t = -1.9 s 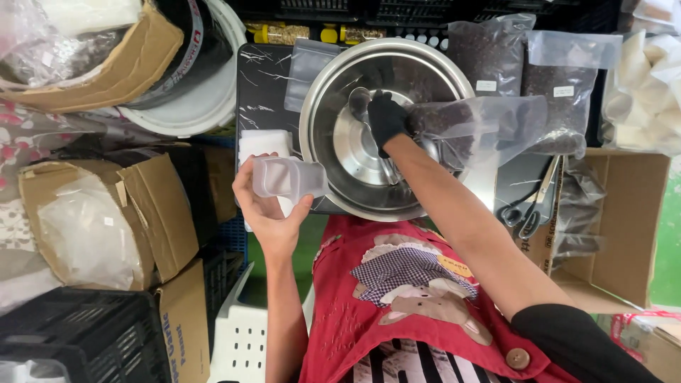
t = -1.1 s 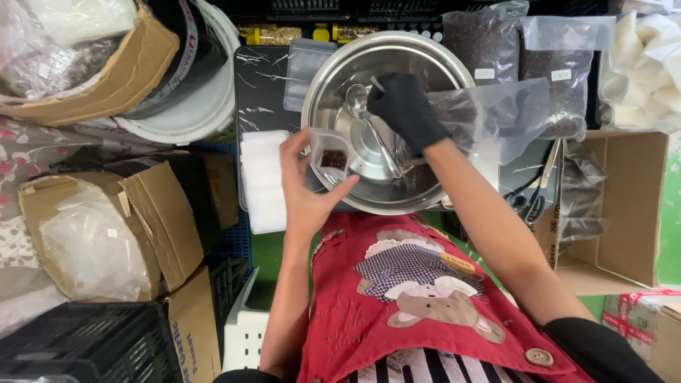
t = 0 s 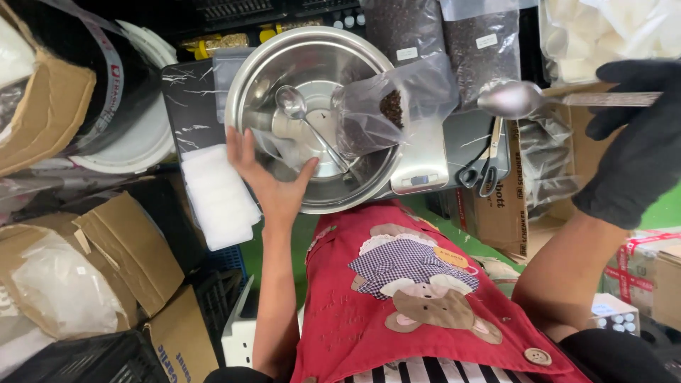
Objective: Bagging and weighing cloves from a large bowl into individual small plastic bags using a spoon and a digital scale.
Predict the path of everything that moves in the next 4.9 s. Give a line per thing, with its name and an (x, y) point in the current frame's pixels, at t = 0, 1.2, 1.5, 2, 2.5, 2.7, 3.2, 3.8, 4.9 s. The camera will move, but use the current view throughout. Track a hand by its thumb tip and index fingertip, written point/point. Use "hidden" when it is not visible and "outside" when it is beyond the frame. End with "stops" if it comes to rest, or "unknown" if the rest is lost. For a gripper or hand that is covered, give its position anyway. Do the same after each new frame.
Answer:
metal spoon with patterned handle: (559, 99) (365, 119) stops
large open clear bag of cloves: (388, 109) (371, 83) (370, 84) (368, 82) (375, 86) (376, 87) (376, 92) (379, 97) (369, 109)
black-handled scissors: (487, 162) (487, 162) (487, 162) (491, 160) (481, 185) (469, 195) (401, 140) (397, 113) (488, 158)
clear plastic bag-top strip: (434, 85) (383, 52) (383, 58) (387, 59) (400, 59) (402, 59) (401, 67) (409, 71) (313, 164)
left hand: (317, 157)/(249, 132) (386, 101)/(373, 122) (390, 104)/(377, 110) (401, 111)/(391, 128) (420, 113)/(408, 134) (422, 112)/(408, 133) (419, 131)/(416, 138) (422, 139)/(417, 144) (284, 158)/(275, 165)
right hand: (678, 78)/(602, 76) (438, 137)/(427, 139) (392, 173)/(392, 163) (474, 175)/(501, 160) (474, 205)/(487, 186) (469, 235)/(484, 191) (397, 187)/(424, 131) (400, 154)/(430, 107) (473, 177)/(490, 164)

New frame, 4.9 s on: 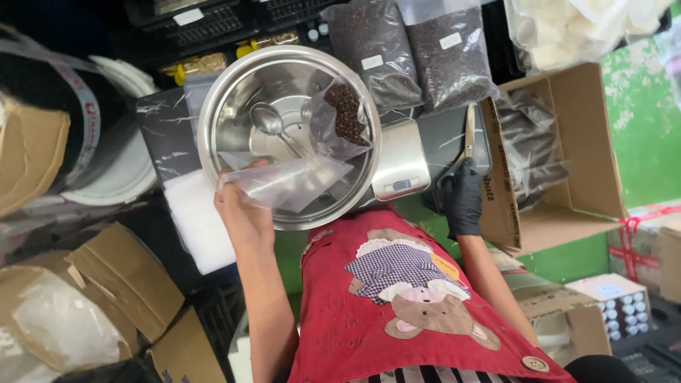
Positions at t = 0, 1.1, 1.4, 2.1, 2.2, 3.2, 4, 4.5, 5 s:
small clear plastic pouch: (243, 163) (243, 163) (243, 163) (243, 163) (254, 160) (220, 208) (227, 202) (288, 175) (298, 158)
metal spoon with patterned handle: (347, 124) (347, 124) (327, 126) (307, 134) (310, 121) (319, 100) (331, 92) (338, 107) (441, 109)
clear plastic bag-top strip: (287, 181) (91, 331) (61, 323) stops
left hand: (248, 183)/(239, 192) (51, 363)/outside (22, 380)/outside (275, 192)/(199, 149) (269, 185)/(205, 144) (228, 231)/(153, 197) (225, 219)/(169, 187) (298, 200)/(244, 152) (310, 170)/(268, 132)
right hand: (452, 175)/(468, 160) (217, 241)/(203, 229) (272, 184)/(263, 188) (300, 156)/(307, 156) (304, 154)/(310, 155) (297, 132)/(303, 127) (281, 133)/(288, 142) (260, 172)/(261, 165) (402, 170)/(395, 123)

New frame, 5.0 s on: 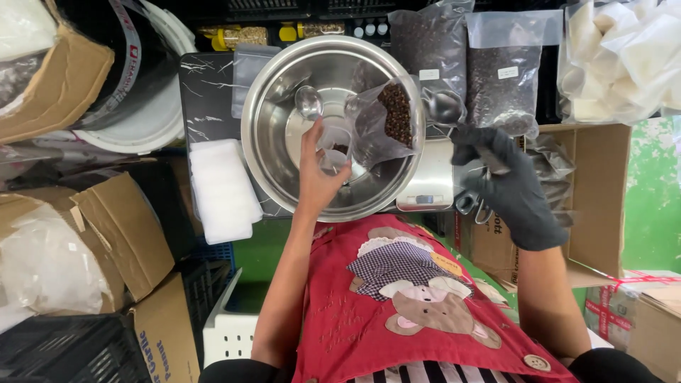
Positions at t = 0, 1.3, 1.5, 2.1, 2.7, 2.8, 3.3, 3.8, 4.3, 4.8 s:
small clear plastic pouch: (334, 149) (358, 153) (358, 153) (361, 155) (355, 145) (355, 143) (359, 143) (354, 141) (358, 145) (358, 148)
metal spoon with patterned handle: (468, 133) (430, 148) (427, 142) (421, 139) (441, 128) (448, 127) (420, 140) (447, 111) (423, 140) (430, 131)
left hand: (348, 163)/(318, 116) (380, 172)/(348, 124) (379, 173)/(350, 124) (382, 177)/(350, 122) (366, 163)/(348, 118) (366, 160)/(347, 115) (373, 161)/(358, 110) (372, 161)/(346, 113) (377, 162)/(350, 116) (374, 166)/(353, 124)
right hand: (453, 184)/(454, 137) (442, 149)/(419, 149) (440, 140)/(416, 140) (436, 147)/(421, 132) (477, 127)/(454, 123) (484, 124)/(459, 122) (429, 139)/(419, 136) (444, 131)/(440, 122) (423, 143)/(415, 143) (457, 132)/(444, 132)

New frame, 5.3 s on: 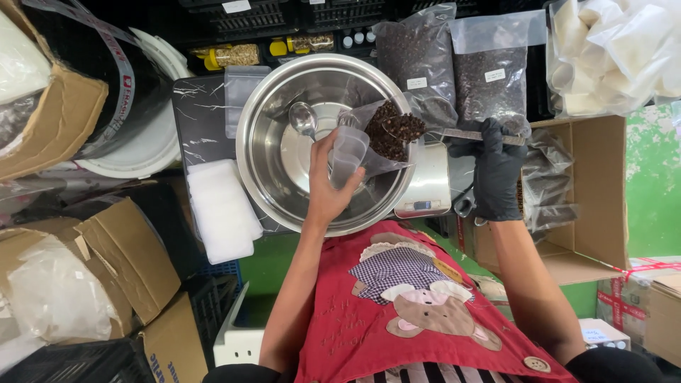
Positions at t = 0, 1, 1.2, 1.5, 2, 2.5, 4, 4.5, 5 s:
small clear plastic pouch: (347, 154) (350, 156) (346, 156) (350, 160) (354, 163) (350, 162) (339, 159) (354, 172) (456, 182)
metal spoon with patterned handle: (445, 132) (398, 164) (429, 135) (401, 163) (396, 153) (411, 137) (404, 166) (465, 152) (548, 162)
left hand: (362, 167)/(337, 128) (372, 173)/(338, 123) (366, 176)/(333, 129) (370, 180)/(341, 133) (374, 183)/(345, 135) (368, 179)/(340, 138) (352, 174)/(323, 137) (365, 195)/(341, 148) (457, 206)/(458, 158)
right hand: (488, 122)/(472, 128) (408, 179)/(408, 173) (431, 144)/(429, 139) (403, 168)/(399, 158) (422, 146)/(406, 145) (436, 142)/(422, 133) (413, 197)/(408, 179) (485, 182)/(477, 169) (581, 190)/(565, 172)

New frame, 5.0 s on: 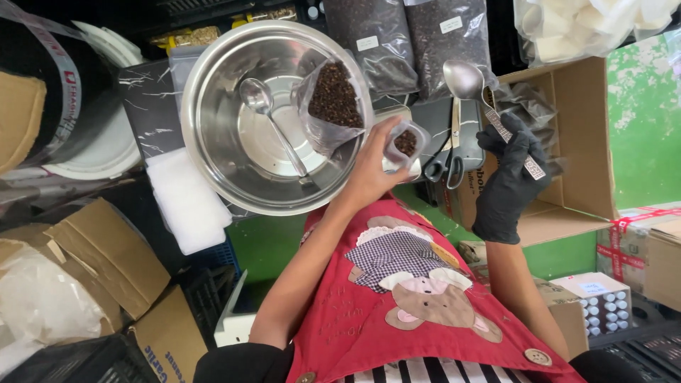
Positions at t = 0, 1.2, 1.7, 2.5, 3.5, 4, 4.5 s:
small clear plastic pouch: (404, 144) (401, 161) (271, 160) (309, 149) (302, 145) (303, 141) (406, 153)
metal spoon with patterned handle: (490, 110) (420, 94) (365, 114) (370, 109) (371, 110) (347, 153) (483, 121)
left hand: (409, 169)/(402, 118) (420, 185)/(400, 126) (301, 163)/(248, 131) (335, 168)/(271, 118) (321, 156)/(278, 121) (326, 152)/(275, 110) (409, 181)/(404, 124)
right hand: (523, 136)/(509, 119) (440, 100)/(435, 87) (374, 109)/(366, 110) (405, 105)/(388, 104) (407, 110)/(392, 108) (369, 183)/(361, 166) (523, 154)/(508, 133)

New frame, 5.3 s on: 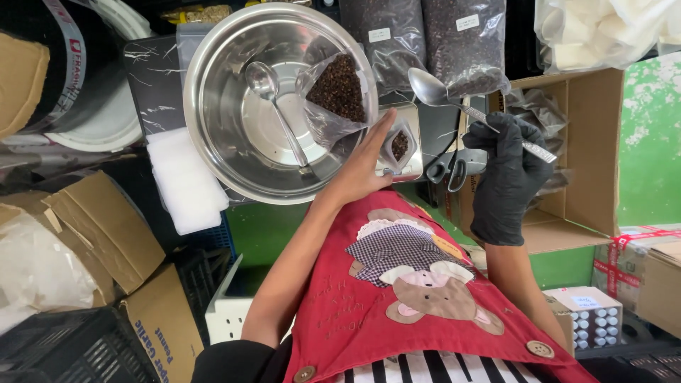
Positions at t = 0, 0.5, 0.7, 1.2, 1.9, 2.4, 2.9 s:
small clear plastic pouch: (398, 147) (404, 145) (408, 154) (373, 180) (410, 196) (613, 188) hidden
metal spoon with patterned handle: (468, 111) (497, 131) (477, 150) (457, 174) (471, 198) (667, 261) (497, 164)
left hand: (391, 175)/(398, 108) (415, 176)/(412, 113) (411, 179)/(417, 118) (387, 190)/(379, 164) (409, 183)/(405, 179) (390, 144)/(414, 140) (157, 184)/(146, 180)
right hand: (506, 122)/(494, 121) (526, 132)/(492, 136) (482, 133)/(458, 128) (402, 160)/(422, 152) (408, 188)/(427, 189) (619, 204)/(623, 202) (483, 136)/(465, 141)

